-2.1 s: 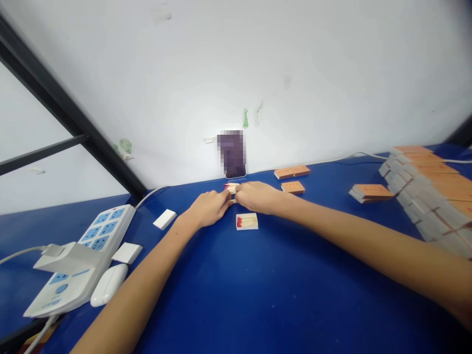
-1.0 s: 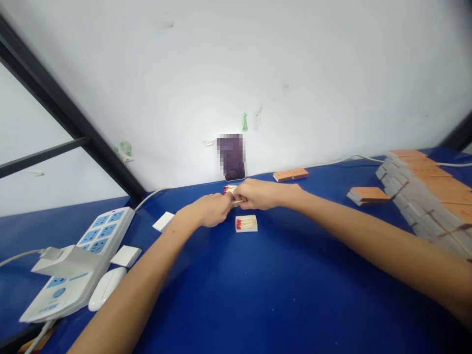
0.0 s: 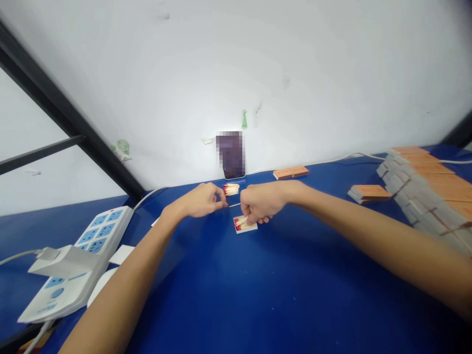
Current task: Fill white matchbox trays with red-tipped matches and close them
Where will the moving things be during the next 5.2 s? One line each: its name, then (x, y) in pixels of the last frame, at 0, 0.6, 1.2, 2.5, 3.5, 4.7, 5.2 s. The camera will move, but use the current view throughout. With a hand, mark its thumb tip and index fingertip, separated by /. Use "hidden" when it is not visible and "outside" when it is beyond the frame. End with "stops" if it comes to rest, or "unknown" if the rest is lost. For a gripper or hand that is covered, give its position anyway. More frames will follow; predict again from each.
single red-tipped match: (233, 206) (233, 207) (234, 212) (242, 216) hidden hidden hidden
left hand: (228, 206)/(225, 210) (229, 208)/(227, 214) (226, 216)/(226, 220) (246, 229)/(233, 221) (244, 224)/(233, 218) (225, 196)/(224, 200) (219, 195)/(223, 193)
right hand: (254, 224)/(260, 225) (255, 217)/(257, 216) (259, 233)/(247, 216) (248, 219)/(252, 220) (249, 217)/(253, 217) (243, 192)/(243, 193) (236, 196)/(231, 195)

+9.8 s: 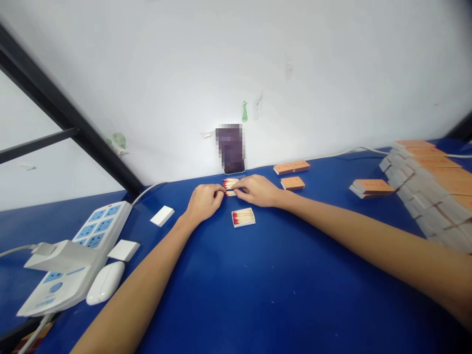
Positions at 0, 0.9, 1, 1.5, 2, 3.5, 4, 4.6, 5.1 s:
small bunch of red-tipped matches: (231, 194) (230, 196) (230, 196) (231, 196) (230, 197) (241, 216) (241, 215) (242, 215) hidden
left hand: (220, 192)/(227, 194) (221, 193)/(227, 195) (221, 193)/(227, 196) (230, 197)/(228, 197) (230, 197)/(227, 198) (239, 224)/(223, 227) (239, 218)/(230, 220) (239, 227)/(233, 219) (241, 211)/(229, 218)
right hand: (236, 192)/(232, 193) (233, 198)/(234, 197) (233, 198)/(235, 198) (233, 197)/(234, 199) (233, 198)/(233, 199) (252, 219)/(259, 225) (253, 217)/(257, 222) (249, 218)/(253, 213) (285, 191)/(286, 184)

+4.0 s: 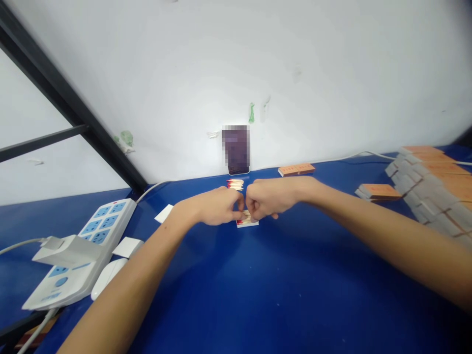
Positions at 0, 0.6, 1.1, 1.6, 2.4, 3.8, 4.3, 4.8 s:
orange matchbox sleeve: hidden hidden (297, 187) (285, 208) (268, 219) (251, 206) (292, 178) (391, 183)
left hand: (244, 218)/(235, 220) (245, 227)/(237, 219) (247, 211)/(233, 218) (247, 223)/(239, 217) (245, 235)/(242, 217) (245, 220)/(253, 192) (226, 176)/(226, 167) (178, 179)/(157, 187)
right hand: (258, 218)/(263, 223) (254, 218)/(259, 214) (290, 192)/(292, 185) (286, 218)/(279, 206) (264, 233)/(264, 215) (252, 218)/(253, 210) (293, 191)/(296, 187) (386, 195)/(371, 184)

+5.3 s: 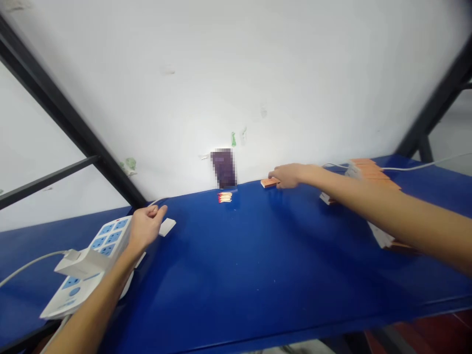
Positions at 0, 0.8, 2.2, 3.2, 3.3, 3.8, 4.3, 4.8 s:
white matchbox tray: (167, 227) (235, 225) (234, 229) stops
orange matchbox sleeve: (269, 182) hidden (261, 193) stops
left hand: (166, 207)/(153, 222) (234, 223)/(229, 232) (230, 215)/(231, 224) (214, 205)/(217, 205) (214, 206)/(217, 206) (218, 206)/(217, 208) (215, 202)/(216, 207) (215, 205)/(212, 211)
right hand: (279, 189)/(272, 181) (243, 199)/(241, 196) (229, 203)/(227, 204) (229, 202)/(228, 204) (229, 203)/(228, 206) (228, 205)/(226, 207) (230, 205)/(229, 207) (229, 205)/(225, 205)

